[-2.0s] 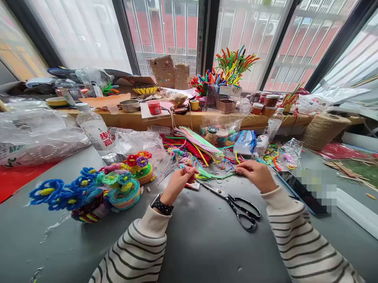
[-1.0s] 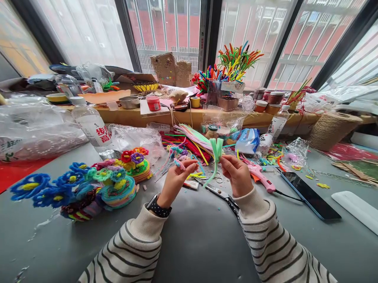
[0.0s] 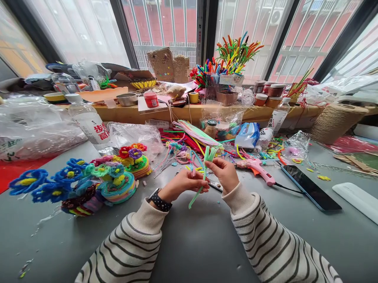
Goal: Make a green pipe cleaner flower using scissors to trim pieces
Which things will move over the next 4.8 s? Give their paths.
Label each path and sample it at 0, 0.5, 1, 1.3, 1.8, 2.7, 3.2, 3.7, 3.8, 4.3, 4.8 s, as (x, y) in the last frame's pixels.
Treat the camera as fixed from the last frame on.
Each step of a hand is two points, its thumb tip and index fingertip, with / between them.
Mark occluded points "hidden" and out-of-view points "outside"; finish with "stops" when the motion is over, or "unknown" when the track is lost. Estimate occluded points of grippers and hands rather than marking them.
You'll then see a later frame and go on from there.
green pipe cleaner flower: (206, 164) (210, 160) (214, 158) (204, 166) (199, 171) (191, 166) (188, 165) (199, 171) (199, 171) (201, 169) (211, 161)
short pink and blue pipe cleaner pieces: (193, 171) (194, 172) (196, 172) (183, 163) (183, 164) (176, 161) (170, 160) (184, 164) (184, 164) (181, 163) (185, 165)
left hand: (209, 183)/(208, 185) (210, 184)/(206, 184) (212, 186)/(206, 185) (200, 166)/(202, 163) (201, 168)/(201, 170) (193, 161)/(189, 166) (188, 159)/(183, 163) (202, 170)/(196, 178) (202, 168)/(198, 174) (197, 166)/(193, 169) (201, 169)/(199, 172)
right hand: (205, 163)/(208, 167) (210, 159)/(211, 162) (214, 156)/(214, 160) (202, 168)/(204, 172) (200, 169)/(204, 173) (205, 167)/(209, 172) (203, 173)/(198, 174) (199, 179)/(198, 180) (199, 176)/(199, 180) (199, 171)/(200, 176) (209, 160)/(209, 166)

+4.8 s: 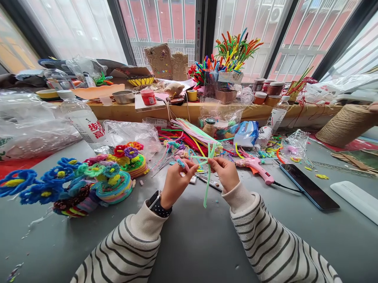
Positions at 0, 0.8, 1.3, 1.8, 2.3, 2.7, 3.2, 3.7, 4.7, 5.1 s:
green pipe cleaner flower: (210, 160) (209, 163) (201, 173) (202, 170) (200, 174) (203, 174) (201, 174) (199, 172) (198, 170) (200, 169)
short pink and blue pipe cleaner pieces: (182, 164) (176, 160) (174, 159) (175, 161) (179, 164) (182, 166) (180, 163) stops
left hand: (199, 168)/(197, 171) (194, 163)/(195, 162) (191, 161)/(192, 158) (194, 163)/(193, 159) (200, 170)/(196, 164) (203, 173)/(195, 160) (206, 176)/(201, 162) (204, 172)/(200, 172) (198, 168)/(193, 165) (197, 165)/(196, 167)
right hand: (208, 159)/(207, 166) (206, 164)/(208, 170) (199, 174)/(206, 181) (200, 172)/(205, 178) (202, 168)/(204, 173) (204, 166)/(206, 168) (203, 166)/(206, 169) (206, 163)/(210, 166) (200, 172)/(200, 170) (202, 169)/(203, 169)

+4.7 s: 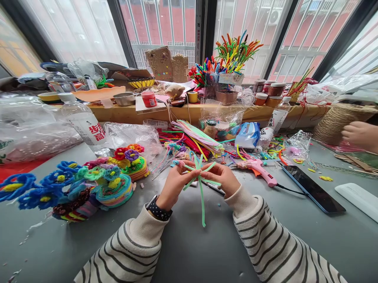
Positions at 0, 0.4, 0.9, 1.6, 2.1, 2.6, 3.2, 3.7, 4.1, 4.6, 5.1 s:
green pipe cleaner flower: (199, 172) (202, 171) (202, 172) (210, 166) (207, 168) (209, 166) (203, 173) stops
left hand: (200, 170)/(194, 167) (199, 167)/(197, 169) (196, 166)/(194, 167) (193, 170)/(199, 169) (191, 162)/(189, 158) (202, 172)/(195, 160) (193, 163)/(190, 158) (197, 168)/(195, 159) (199, 170)/(198, 165) (201, 172)/(199, 165) (198, 170)/(196, 160)
right hand: (202, 175)/(202, 172) (204, 172)/(204, 171) (203, 173)/(204, 174) (209, 164)/(210, 165) (206, 169)/(210, 169) (208, 166)/(210, 167) (203, 175)/(203, 175) (205, 171)/(205, 172) (203, 173)/(205, 174) (204, 171)/(206, 172) (205, 168)/(202, 171)

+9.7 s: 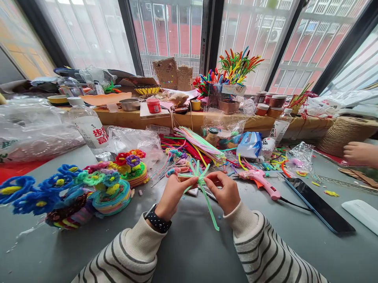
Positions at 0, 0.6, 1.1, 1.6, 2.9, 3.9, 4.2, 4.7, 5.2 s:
short pink and blue pipe cleaner pieces: (174, 171) (177, 172) (177, 172) (177, 172) (177, 172) (176, 172) (176, 172) (181, 178) (178, 172)
left hand: (199, 177)/(189, 166) (200, 178)/(191, 168) (200, 177)/(192, 169) (200, 179)/(192, 170) (202, 180)/(192, 170) (201, 179)/(192, 170) (201, 181)/(192, 171) (203, 183)/(198, 181) (201, 179)/(191, 171)
right hand: (206, 180)/(205, 179) (204, 180)/(205, 184) (205, 180)/(205, 184) (205, 181)/(203, 185) (205, 184)/(208, 187) (208, 182)/(202, 178) (205, 184)/(203, 185) (206, 183)/(210, 189) (211, 181)/(205, 179)

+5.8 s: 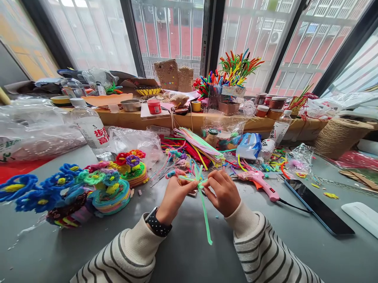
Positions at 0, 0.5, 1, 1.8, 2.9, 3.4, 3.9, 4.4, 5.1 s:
short pink and blue pipe cleaner pieces: (174, 174) (179, 180) (172, 172) (172, 172) (179, 174) (177, 177) (179, 178) (177, 177) (175, 175)
right hand: (205, 185)/(204, 187) (202, 187)/(207, 191) (205, 180)/(204, 186) (200, 188)/(203, 188) (210, 177)/(210, 180) (210, 178)/(209, 178) (208, 179)/(212, 179) (209, 184)/(202, 183) (208, 180)/(207, 180)

